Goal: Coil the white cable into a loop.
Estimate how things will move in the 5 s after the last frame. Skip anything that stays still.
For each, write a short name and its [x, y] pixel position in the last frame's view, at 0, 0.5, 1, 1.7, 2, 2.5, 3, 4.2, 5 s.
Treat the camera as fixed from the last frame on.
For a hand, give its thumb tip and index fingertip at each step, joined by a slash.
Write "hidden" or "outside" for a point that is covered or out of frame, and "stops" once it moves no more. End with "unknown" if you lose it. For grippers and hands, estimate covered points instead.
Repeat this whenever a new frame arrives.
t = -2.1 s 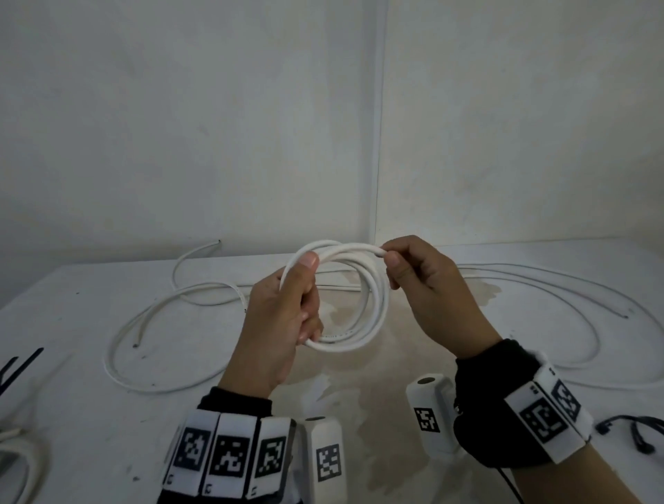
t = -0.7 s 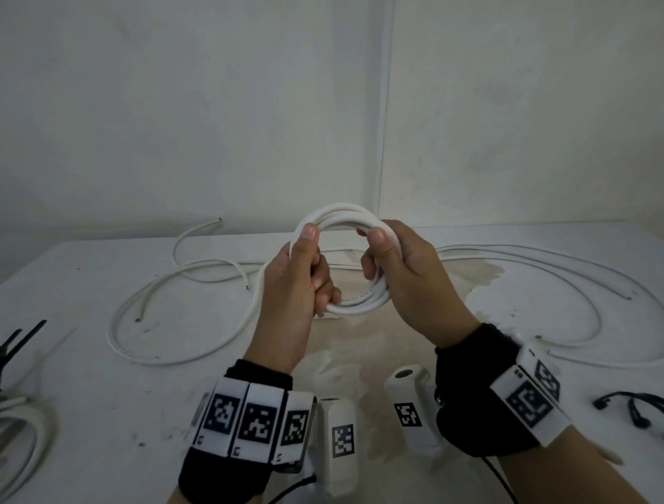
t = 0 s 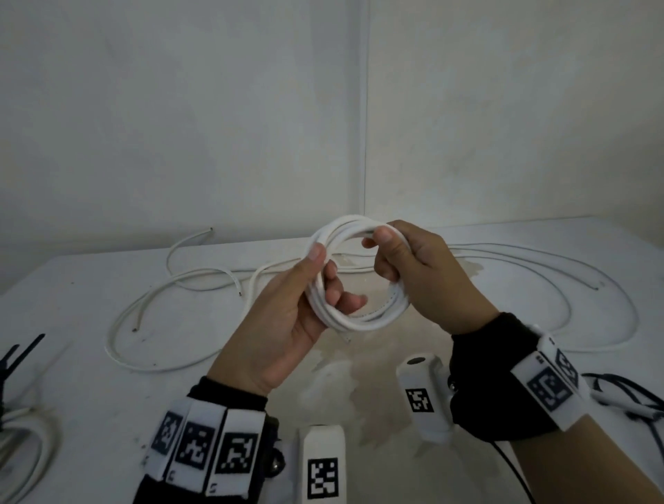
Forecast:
white cable: [358, 273] [380, 317] [389, 308] [328, 288] [281, 264] [368, 335] [404, 399] [389, 395] [387, 371]
left hand: [317, 248]/[339, 281] [359, 247]/[355, 300] [350, 256]/[368, 304] [267, 236]/[284, 282] [217, 219]/[254, 260] [362, 284]/[384, 317] [377, 266]/[400, 364] [392, 298]/[382, 364] [355, 268]/[372, 317]
right hand: [378, 221]/[367, 248] [379, 249]/[373, 274] [407, 240]/[386, 266] [405, 275]/[384, 281] [415, 342]/[413, 325] [342, 368]/[354, 328] [382, 306]/[382, 306] [429, 272]/[412, 283] [384, 335]/[381, 339]

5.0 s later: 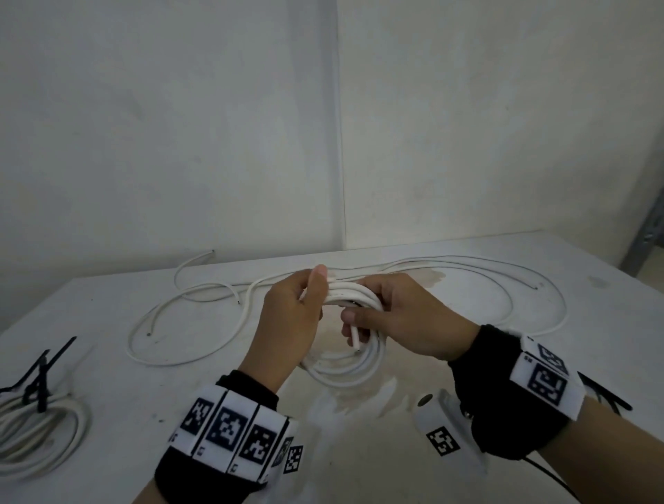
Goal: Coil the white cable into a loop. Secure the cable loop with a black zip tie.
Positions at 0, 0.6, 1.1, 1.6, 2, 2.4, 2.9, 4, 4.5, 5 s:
white cable: [343, 335] [350, 326] [346, 317] [373, 332] [381, 323] [408, 323] [457, 343] [398, 318] [358, 321] [359, 323]
black zip tie: hidden hidden hidden hidden hidden hidden hidden [472, 314] [369, 320] [356, 308]
left hand: [320, 264]/[330, 295] [351, 284]/[348, 290] [331, 271]/[334, 289] [343, 292]/[357, 314] [372, 271]/[373, 301] [394, 275]/[397, 302] [445, 293]/[447, 321] [377, 275]/[384, 298] [345, 281]/[341, 276] [337, 280]/[350, 282]
right hand: [342, 311]/[339, 313] [363, 311]/[343, 291] [357, 295]/[340, 276] [372, 293]/[352, 283] [387, 288]/[370, 276] [432, 285]/[407, 277] [565, 340]/[557, 332] [461, 300]/[457, 311] [375, 320]/[390, 305] [367, 313]/[361, 307]

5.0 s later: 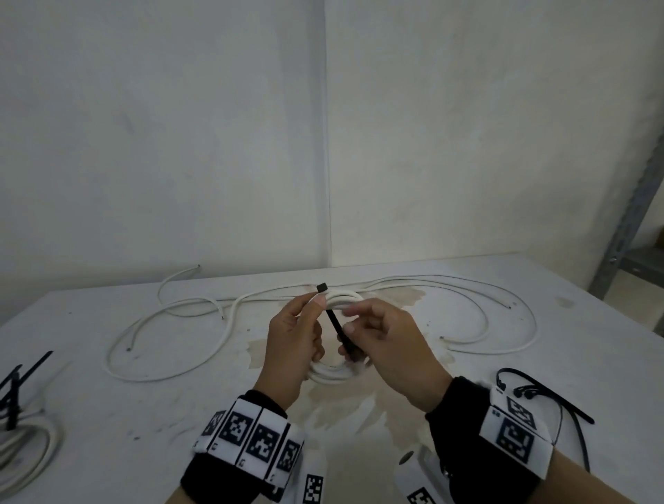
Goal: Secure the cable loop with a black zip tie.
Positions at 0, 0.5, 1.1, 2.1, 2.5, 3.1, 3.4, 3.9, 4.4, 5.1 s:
white cable: [339, 338] [340, 342] [341, 353] [329, 360] [323, 364] [337, 365] [333, 367] [327, 371] [295, 365] [180, 378]
black zip tie: [336, 323] [328, 316] [337, 319] [329, 318] [324, 311] [343, 306] [334, 297] [337, 292] [304, 291] [222, 308]
left hand: [319, 296]/[331, 298] [310, 291]/[333, 312] [321, 292]/[335, 320] [315, 295]/[325, 324] [316, 299]/[328, 327] [338, 307]/[345, 321] [335, 305]/[342, 321] [334, 314]/[342, 319] [298, 303]/[297, 329] [159, 356]/[173, 363]
right hand: [346, 328]/[341, 322] [331, 331]/[329, 336] [335, 314]/[334, 330] [319, 310]/[321, 321] [316, 316]/[317, 325] [339, 259]/[335, 276] [324, 286]/[329, 302] [326, 276]/[333, 296] [303, 301]/[294, 324] [215, 321]/[195, 340]

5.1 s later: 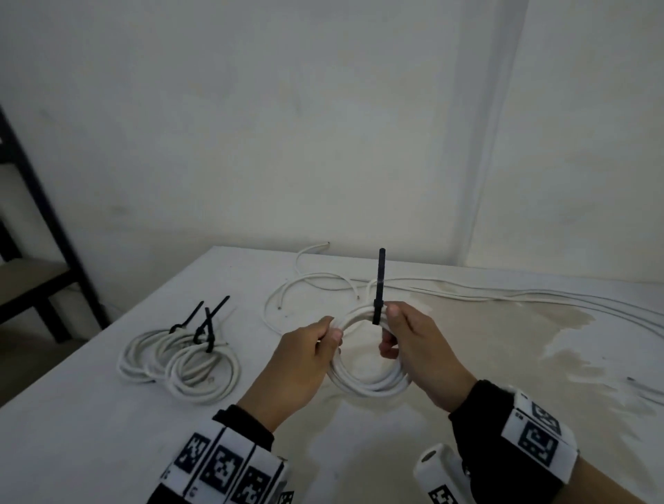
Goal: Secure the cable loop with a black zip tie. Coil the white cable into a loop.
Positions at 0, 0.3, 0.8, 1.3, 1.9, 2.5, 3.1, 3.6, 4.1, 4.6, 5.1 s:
white cable: [369, 350] [321, 352] [243, 379] [243, 371] [238, 369] stops
black zip tie: [380, 289] [337, 292] [264, 329] stops
white cable: [371, 284] [371, 284] [371, 284] [371, 284] [371, 284] [396, 280] [497, 220] [521, 192] [495, 254] [456, 300] [468, 313]
left hand: [339, 323]/[342, 332] [294, 327]/[294, 335] [221, 349]/[216, 368] [226, 345]/[219, 360] [316, 319]/[321, 305] [325, 310]/[322, 316] [333, 266]/[330, 277] [352, 229]/[358, 246] [391, 223]/[407, 222] [452, 277]/[473, 280] [499, 270]/[513, 297]
right hand: [387, 301]/[368, 316] [339, 307]/[321, 305] [336, 302]/[340, 299] [361, 291]/[362, 295] [391, 298]/[387, 285] [404, 267]/[404, 264] [581, 218]/[576, 229] [619, 249]/[600, 225] [543, 270]/[536, 260] [491, 289]/[495, 299] [516, 240]/[509, 260]

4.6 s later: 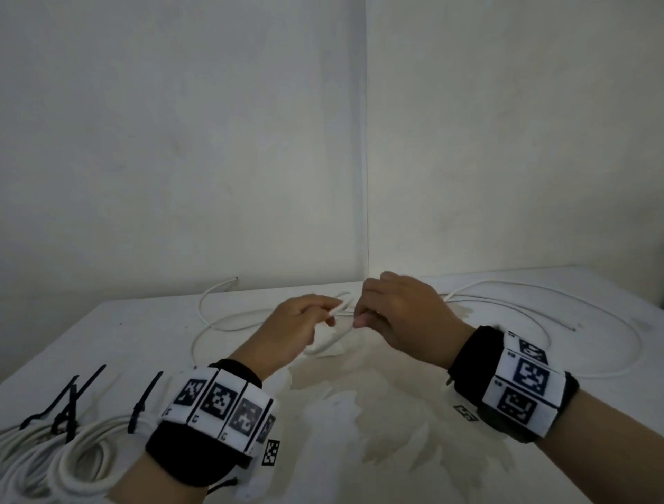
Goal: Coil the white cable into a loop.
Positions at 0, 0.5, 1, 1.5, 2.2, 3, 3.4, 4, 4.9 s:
white cable: [340, 324] [347, 338] [343, 329] [344, 328] [372, 324] [348, 322] [358, 331] [354, 325] [319, 290]
left hand: [324, 306]/[345, 306] [348, 298]/[361, 323] [339, 295]/[355, 324] [345, 287]/[346, 308] [356, 330]/[342, 323] [328, 301]/[318, 311] [334, 309]/[329, 328] [319, 293]/[338, 328] [255, 273]/[273, 291]
right hand: [351, 315]/[362, 322] [369, 264]/[370, 282] [368, 272]/[356, 278] [346, 280]/[358, 309] [371, 271]/[372, 293] [362, 275]/[366, 302] [372, 284]/[381, 315] [367, 276]/[375, 298] [386, 292]/[387, 302]

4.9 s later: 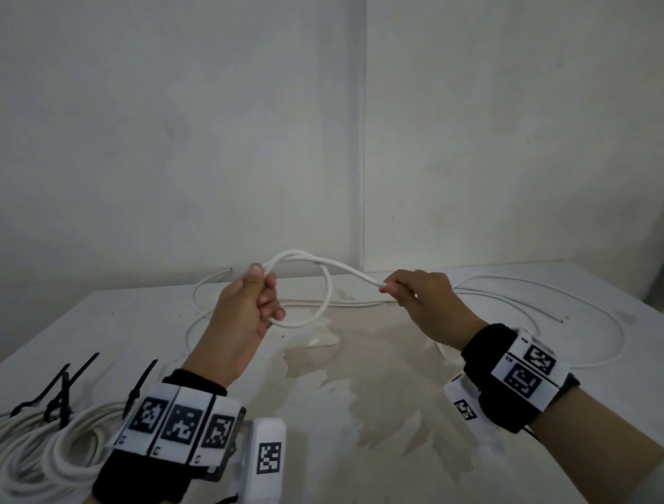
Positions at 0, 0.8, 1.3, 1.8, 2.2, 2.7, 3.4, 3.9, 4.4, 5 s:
white cable: [316, 279] [271, 258] [288, 279] [328, 314] [336, 325] [300, 292] [261, 273] [291, 291] [330, 312] [327, 321]
left hand: [254, 261]/[272, 277] [204, 258]/[222, 270] [238, 257]/[262, 272] [312, 284]/[331, 310] [323, 290]/[340, 321] [265, 257]/[278, 280] [218, 245]/[236, 261] [275, 260]/[290, 282] [316, 287]/[329, 318] [307, 285]/[325, 310]
right hand: [383, 280]/[383, 291] [366, 286]/[363, 297] [331, 337]/[348, 344] [309, 317]/[321, 309] [343, 279]/[344, 281] [384, 264]/[371, 267] [348, 320]/[352, 320] [314, 313]/[319, 317] [325, 287]/[328, 287] [334, 271]/[332, 279]

